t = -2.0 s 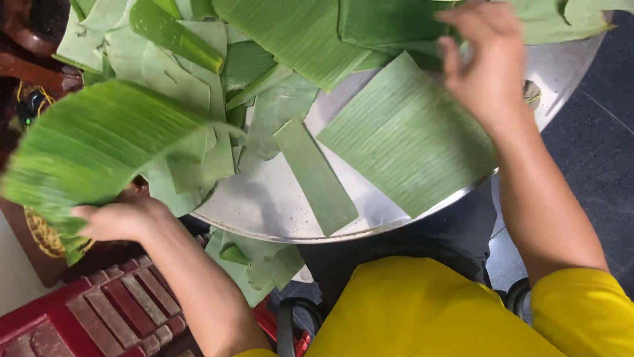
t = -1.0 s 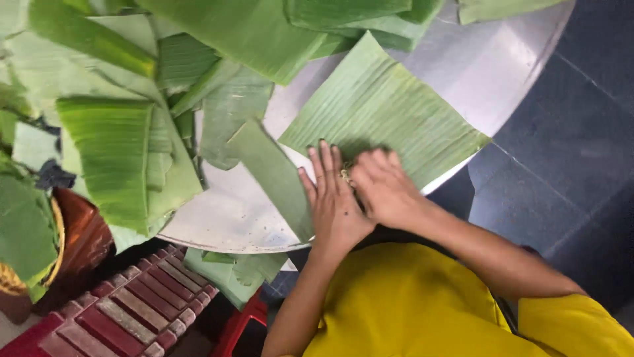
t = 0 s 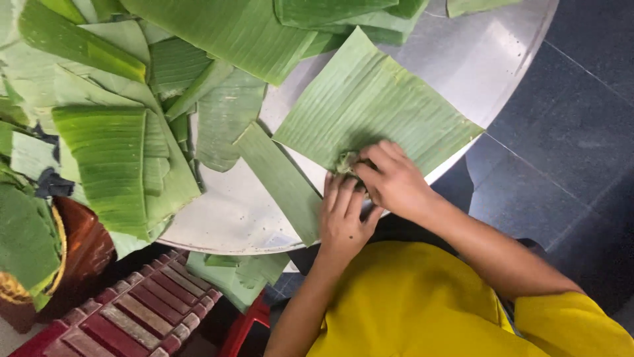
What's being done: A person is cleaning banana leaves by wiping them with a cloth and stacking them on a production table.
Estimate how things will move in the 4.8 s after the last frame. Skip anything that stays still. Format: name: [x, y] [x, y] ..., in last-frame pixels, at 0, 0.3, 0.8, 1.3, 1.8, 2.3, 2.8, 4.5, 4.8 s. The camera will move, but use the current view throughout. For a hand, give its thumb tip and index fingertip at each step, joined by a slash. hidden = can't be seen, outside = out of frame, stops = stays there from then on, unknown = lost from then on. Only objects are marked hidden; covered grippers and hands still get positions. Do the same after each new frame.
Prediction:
square banana leaf piece: [376, 109] [362, 121] [369, 123] [371, 124] [372, 122] [366, 132] [363, 127] [355, 126] [353, 135]
crumpled wiping cloth: [349, 165] [414, 78] [356, 97] [307, 145] [280, 141] [320, 54] [373, 56] [349, 183] [387, 103]
left hand: [388, 204]/[363, 188] [364, 198]/[362, 189] [357, 197]/[358, 189] [336, 183]/[332, 168] [323, 176]/[321, 163] [317, 176]/[316, 160] [314, 176]/[317, 159] [369, 214]/[317, 168] [377, 217]/[311, 166]
right hand: [368, 176]/[360, 167] [420, 89]/[413, 94] [362, 111]/[358, 124] [324, 137]/[324, 138] [300, 131]/[293, 131] [335, 70]/[328, 68] [381, 76]/[380, 81] [371, 182]/[363, 180] [383, 168]/[377, 159]

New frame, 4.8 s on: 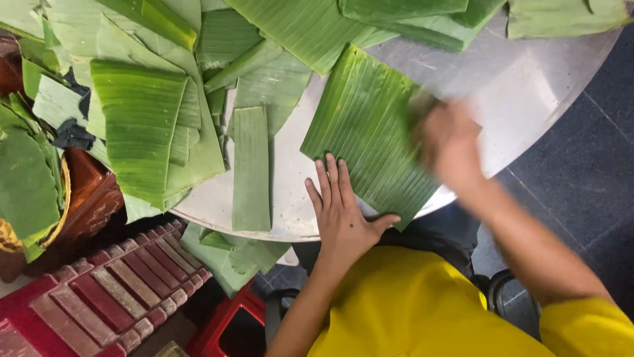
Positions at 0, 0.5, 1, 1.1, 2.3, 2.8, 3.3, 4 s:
square banana leaf piece: [386, 137] [387, 129] [389, 130] [387, 134] [393, 129] [388, 136] [388, 137] [353, 130]
crumpled wiping cloth: [424, 111] [357, 171] [340, 174] [374, 102] [327, 158] [395, 130] [501, 95] [503, 89]
left hand: [397, 221]/[342, 160] [398, 222]/[363, 191] [371, 203]/[360, 199] [366, 201]/[359, 197] [356, 194]/[353, 192] [364, 193]/[360, 176] [401, 233]/[401, 200] [277, 191]/[244, 178]
right hand: [404, 175]/[401, 165] [385, 177]/[375, 169] [359, 170]/[356, 169] [384, 123]/[372, 125] [335, 161]/[339, 163] [395, 163]/[398, 168] [518, 92]/[514, 78] [521, 83]/[519, 80]

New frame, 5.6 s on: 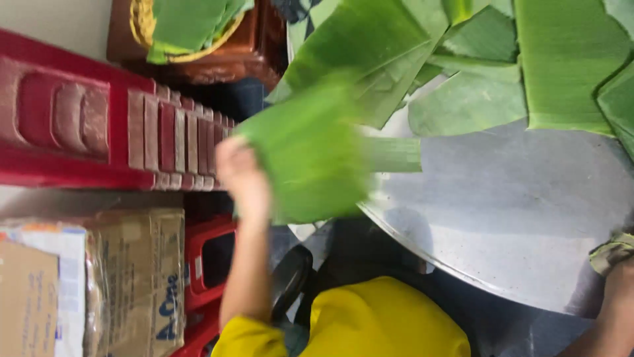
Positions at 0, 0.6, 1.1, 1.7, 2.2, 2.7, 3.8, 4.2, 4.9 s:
square banana leaf piece: [302, 154] [286, 182] [320, 202] [320, 202] [320, 202] [320, 202] hidden hidden hidden
long banana leaf piece: [352, 45] [352, 45] [370, 37] [450, 165] [525, 216] [551, 246] [559, 239] [602, 232] [588, 224]
crumpled wiping cloth: hidden [628, 240] outside outside outside [523, 194] outside [577, 184] [520, 188]
narrow banana leaf strip: [391, 155] [391, 155] [391, 155] [391, 155] [391, 155] [407, 187] [418, 173] [409, 171] [409, 171]
left hand: [235, 150]/[234, 150] [266, 170]/[261, 161] [353, 66]/[354, 71] [413, 180]/[408, 158] [435, 194]/[440, 173] [468, 236]/[476, 228] [479, 220]/[472, 214] [478, 218]/[498, 206] [464, 213]/[475, 204]

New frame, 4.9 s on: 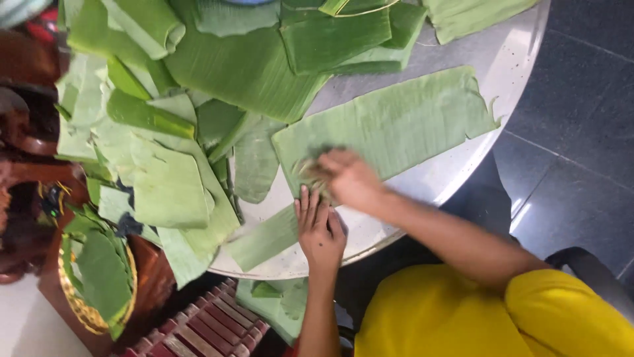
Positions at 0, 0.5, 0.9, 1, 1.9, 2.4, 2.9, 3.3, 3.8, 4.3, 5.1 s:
long banana leaf piece: [386, 129] [385, 133] [377, 136] [370, 141] [360, 140] [368, 137] [329, 180] [345, 177] [323, 154] [327, 150] [318, 156]
crumpled wiping cloth: [317, 174] [325, 167] [478, 78] [403, 104] [435, 87] [492, 44] [492, 44] [480, 40] [347, 183] [331, 208] [369, 165]
small torn leaf scrap: hidden hidden hidden hidden hidden hidden [446, 79] [424, 92] stops
left hand: [330, 210]/[329, 197] [329, 209]/[325, 191] [326, 210]/[322, 198] [318, 221]/[314, 212] [322, 214]/[316, 204] [353, 190]/[359, 187] [261, 202]/[264, 199] [307, 208]/[302, 212] [356, 228]/[325, 200] [367, 244]/[312, 194] [369, 245]/[316, 193]
right hand: [322, 177]/[325, 183] [328, 173]/[326, 172] [487, 81]/[477, 72] [426, 119]/[419, 115] [466, 94]/[452, 79] [466, 124]/[474, 85] [485, 72]/[485, 74] [492, 60]/[500, 34] [385, 220]/[372, 203] [348, 233]/[349, 221] [375, 223]/[372, 215]

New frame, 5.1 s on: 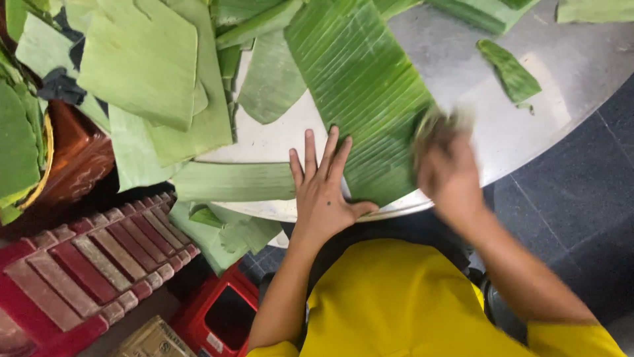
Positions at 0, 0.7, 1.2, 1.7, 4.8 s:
long banana leaf piece: [362, 97] [362, 108] [381, 149] [380, 146] hidden
crumpled wiping cloth: [443, 131] [354, 43] [335, 102] [302, 132] [357, 74]
left hand: [384, 214]/[349, 138] [357, 193]/[357, 184] [354, 183]/[351, 170] [353, 184]/[354, 180] unknown
right hand: [390, 192]/[390, 184] [366, 69]/[374, 63] [355, 125]/[356, 124] [323, 148]/[320, 151] unknown

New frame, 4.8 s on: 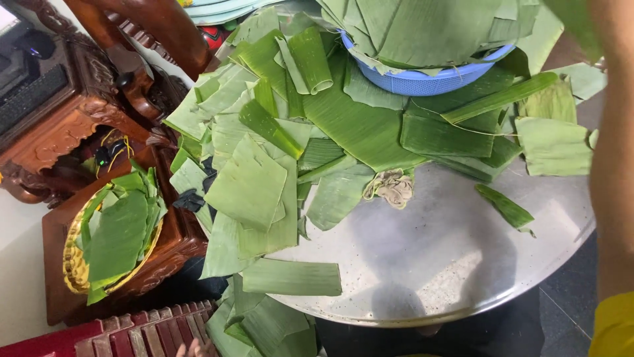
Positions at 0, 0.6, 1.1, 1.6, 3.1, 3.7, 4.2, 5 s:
crumpled wiping cloth: [390, 187] [390, 187] [390, 187] [389, 186] [357, 267] [357, 187] [327, 246] [405, 266]
split banana leaf piece: hidden [402, 170] [356, 260] [339, 242] [385, 224] [381, 246] [380, 227] [374, 236]

